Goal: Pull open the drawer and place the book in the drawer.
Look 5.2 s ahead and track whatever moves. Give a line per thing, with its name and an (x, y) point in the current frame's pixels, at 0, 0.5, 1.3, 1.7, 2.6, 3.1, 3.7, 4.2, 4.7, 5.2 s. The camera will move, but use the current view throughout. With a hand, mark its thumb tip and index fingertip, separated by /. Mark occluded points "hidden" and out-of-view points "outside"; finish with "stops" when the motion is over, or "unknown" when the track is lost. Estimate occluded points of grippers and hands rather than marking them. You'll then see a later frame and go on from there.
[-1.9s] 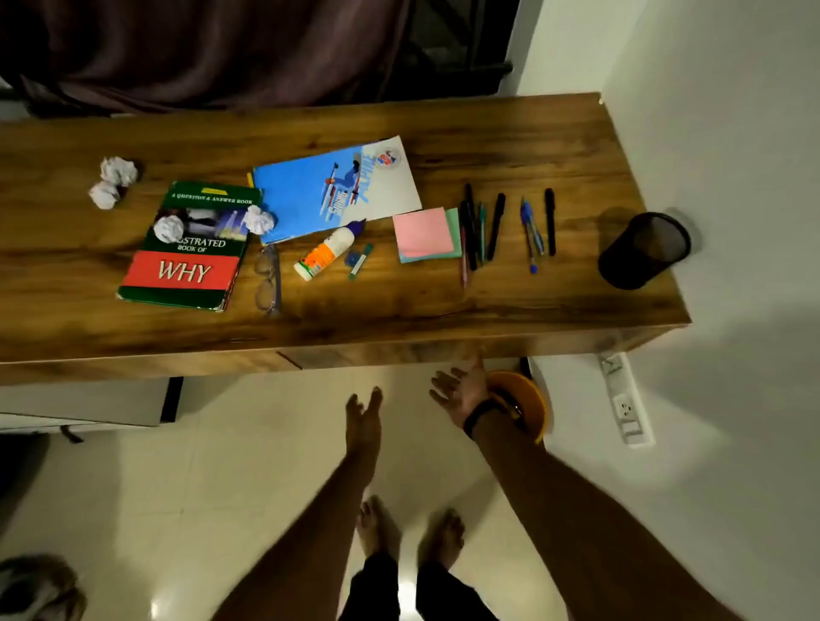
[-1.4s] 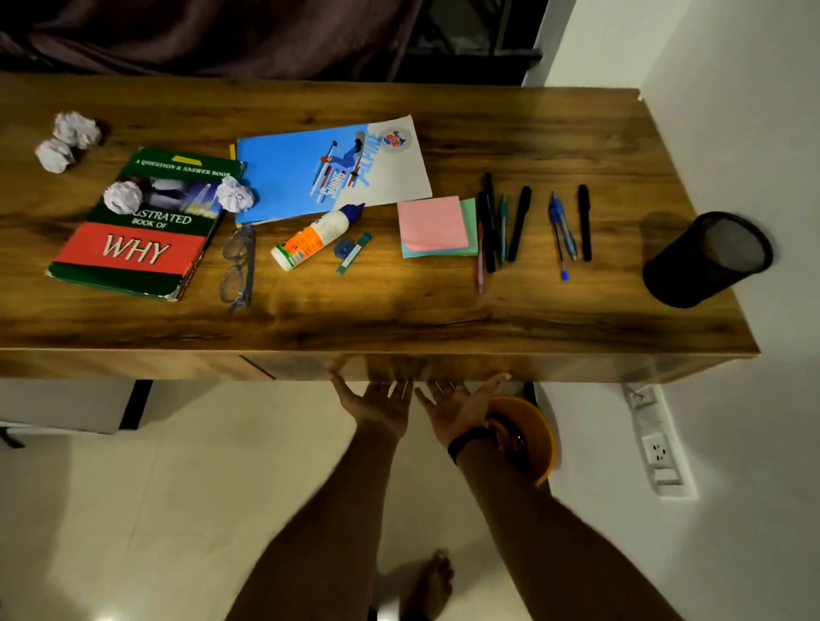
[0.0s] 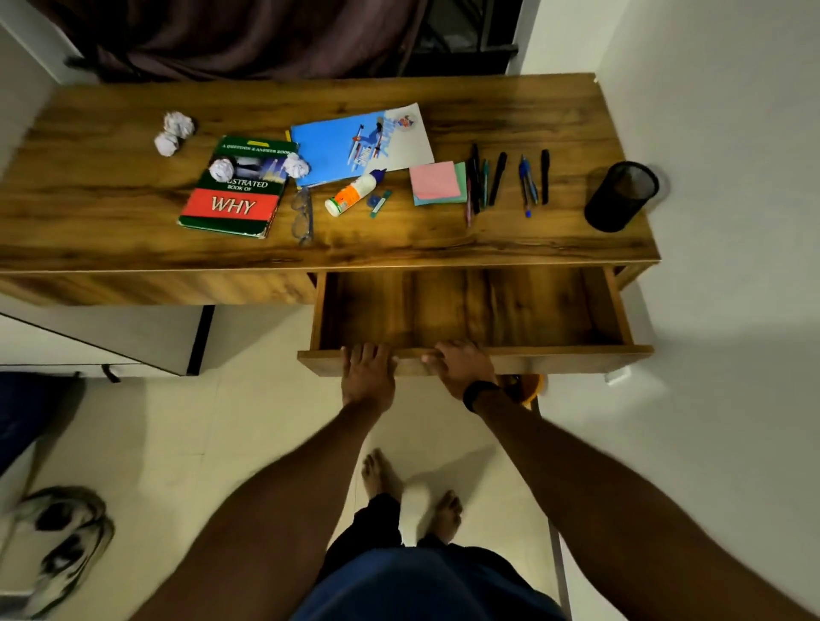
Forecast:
wooden desk drawer: (471, 320) (489, 339) (489, 339) (489, 339) (499, 330) (502, 344) (492, 347) (480, 352) stops
green and red WHY book: (240, 187) (240, 187) (238, 183) (240, 177) (401, 286) (410, 337) (394, 330) (373, 333) stops
left hand: (392, 358)/(388, 352) (336, 291)/(316, 281) (229, 184)/(212, 164) (206, 166)/(200, 170) (345, 350)/(310, 332) (323, 387)/(309, 374) (318, 387)/(311, 378) (318, 289)/(297, 265) (314, 167)/(293, 148) (307, 163)/(291, 145)
right hand: (427, 354)/(437, 351) (343, 298)/(354, 299) (220, 192)/(280, 174) (240, 171)/(264, 168) (430, 273)/(432, 275) (435, 312)/(444, 308) (412, 319)/(422, 311) (377, 308)/(392, 309) (363, 152)/(381, 142) (384, 148)/(410, 146)

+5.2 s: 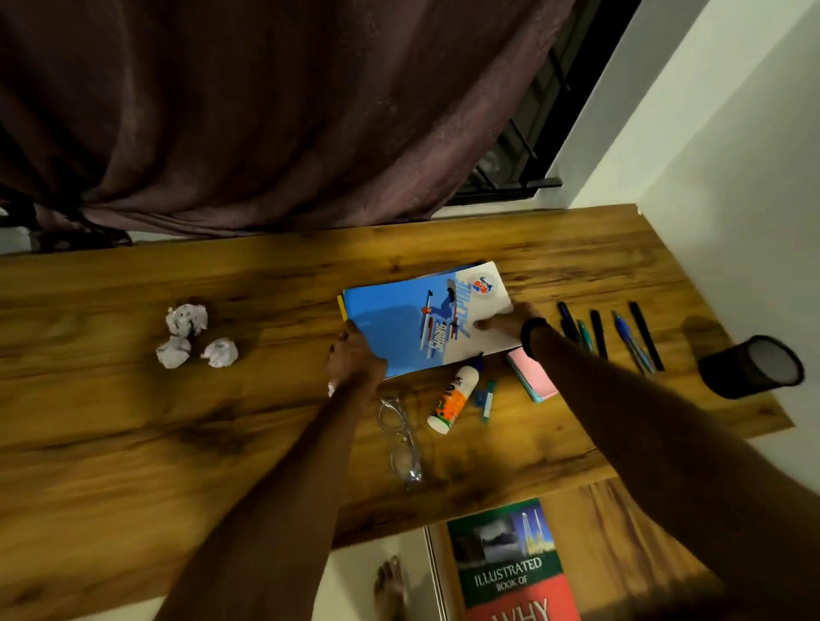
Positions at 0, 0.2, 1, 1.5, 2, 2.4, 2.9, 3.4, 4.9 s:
blue and white skiing notebook: (429, 318) (429, 302) (645, 419) (699, 605) (775, 498) (728, 602) (644, 537) (591, 532) (633, 535)
notebook with car cover: hidden hidden (556, 345) (634, 498) (530, 532) (547, 617) outside outside outside
left hand: (380, 355)/(350, 329) (378, 352)/(347, 326) (657, 440)/(672, 435) (753, 620)/(699, 585) (556, 584)/(526, 557) outside/(521, 618) outside outside outside
right hand: (472, 325)/(491, 311) (483, 302)/(497, 291) (733, 508)/(715, 467) outside/(767, 575) outside (763, 591)/(744, 582) (690, 519)/(674, 486) (611, 528)/(622, 484) outside

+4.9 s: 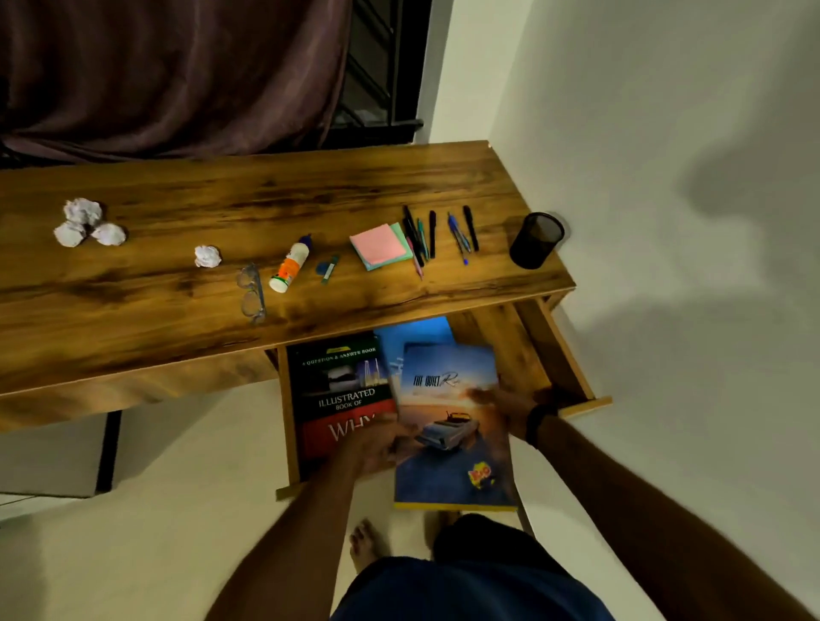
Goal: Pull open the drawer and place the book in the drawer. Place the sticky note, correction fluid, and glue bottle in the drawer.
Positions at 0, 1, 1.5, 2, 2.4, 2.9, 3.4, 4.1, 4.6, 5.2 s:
notebook with car cover: (452, 425) (435, 396) (428, 383) stops
pink and green sticky notes: (381, 246) (381, 246) (381, 246) (381, 246) (374, 241) (363, 258) (397, 262) (505, 344) (515, 375) (512, 391)

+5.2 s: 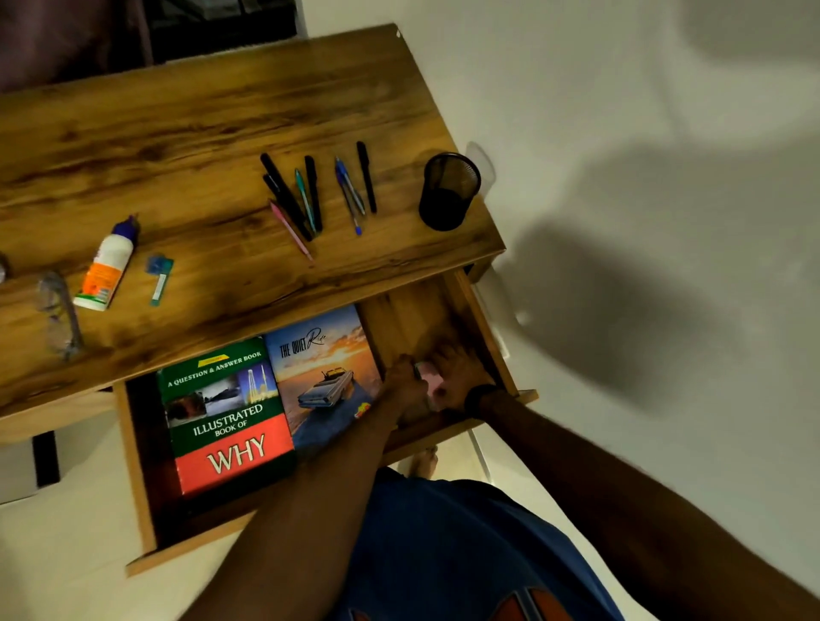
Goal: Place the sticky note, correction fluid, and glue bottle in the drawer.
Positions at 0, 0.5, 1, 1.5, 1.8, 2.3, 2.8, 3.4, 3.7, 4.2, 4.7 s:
pink and green sticky notes: (430, 382) (464, 367) stops
small blue-green correction fluid: (160, 278) (160, 278) (160, 278) (160, 278) (160, 278) (156, 278) (186, 298) (317, 348) (359, 368) (419, 395) (407, 403)
left hand: (426, 380)/(411, 363) (396, 381)/(389, 363) (235, 391)/(198, 347) (89, 349)/(24, 324) (70, 370)/(8, 335) (61, 372)/(14, 329) (85, 393)/(51, 376) (319, 343)/(323, 345) (361, 380)/(368, 376) unknown
right hand: (433, 395)/(429, 356) (406, 385)/(398, 359) (261, 371)/(241, 331) (152, 330)/(174, 283) (131, 323)/(154, 276) (151, 283)/(151, 263) (195, 301)/(182, 278) (304, 367)/(311, 353) (401, 366)/(406, 369) (410, 371)/(414, 372) (409, 387)/(404, 382)

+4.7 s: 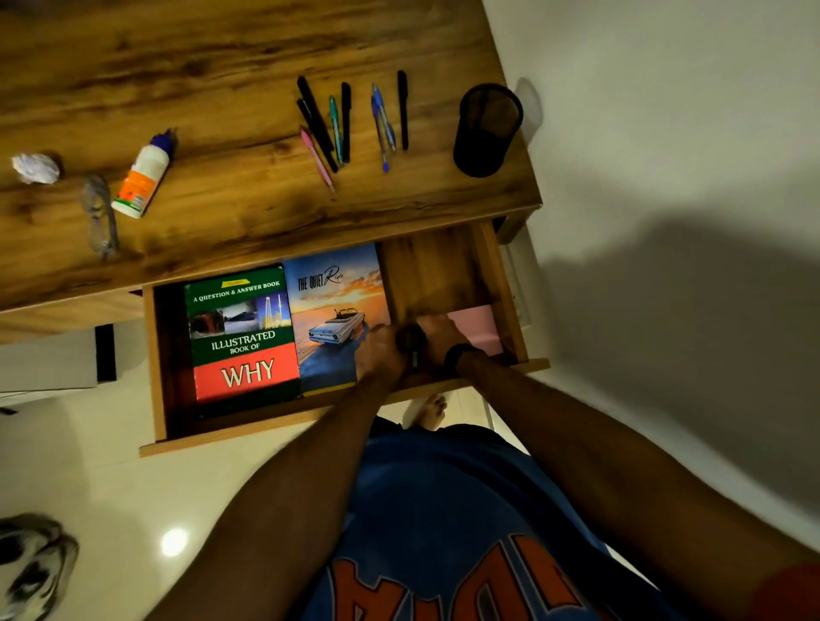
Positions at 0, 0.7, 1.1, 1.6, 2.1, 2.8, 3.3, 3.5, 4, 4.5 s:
wooden desk drawer: (333, 333) (333, 333) (333, 333) (333, 333) (333, 333) (333, 333) (333, 333) (344, 334) (343, 329) (335, 282)
white and orange glue bottle: (143, 177) (143, 177) (143, 177) (149, 170) (290, 239) (424, 328) stops
left hand: (399, 340)/(397, 338) (222, 240)/(208, 223) (79, 251)/(31, 222) (78, 259)/(50, 235) (112, 281)/(81, 262) (303, 371)/(278, 337) (307, 407)/(296, 430) (298, 395)/(307, 421) (294, 396)/(324, 412) (223, 279)/(287, 291)
right hand: (417, 337)/(414, 332) (277, 252)/(275, 239) (123, 187)/(161, 166) (135, 196)/(149, 180) (275, 253)/(301, 225) (407, 323)/(435, 287) (414, 344)/(437, 313) (391, 354)/(408, 373) (393, 357)/(375, 385) (366, 265)/(359, 276)

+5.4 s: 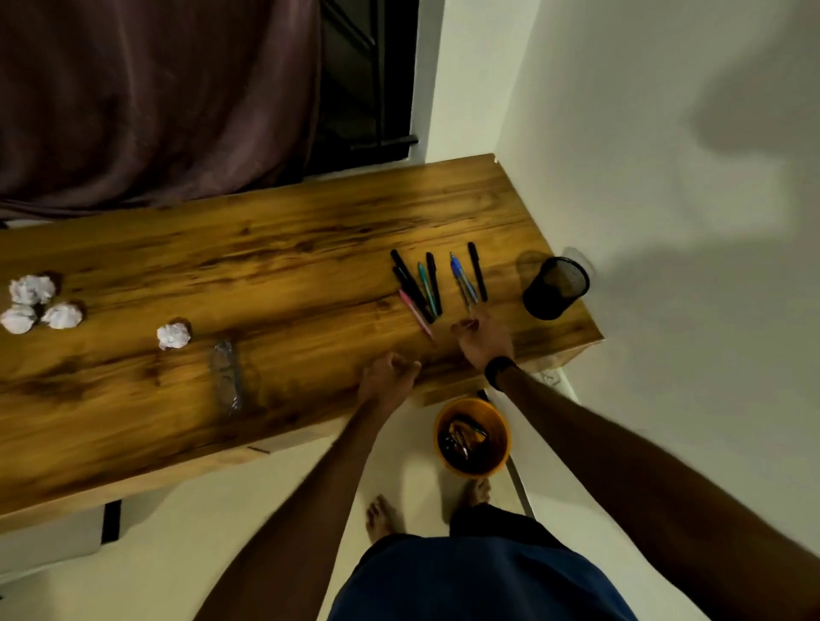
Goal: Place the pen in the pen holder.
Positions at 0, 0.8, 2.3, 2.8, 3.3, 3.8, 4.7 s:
pink pen: (416, 314) (415, 311) (378, 276) (441, 245) (555, 242) (571, 264) (557, 268)
clear pen with blue cap: (463, 287) (449, 292) hidden (493, 220) (591, 268) (579, 267) (565, 269)
left hand: (419, 363)/(407, 369) (424, 292)/(407, 298) (380, 249)/(377, 244) (439, 226)/(444, 221) (559, 232)/(565, 221) (570, 265)/(570, 246) (446, 277)/(427, 271)
right hand: (453, 324)/(462, 323) (459, 303)/(471, 302) (432, 246)/(441, 241) (498, 210)/(508, 195) (598, 255)/(599, 256) (583, 272)/(601, 262) (454, 283)/(470, 293)

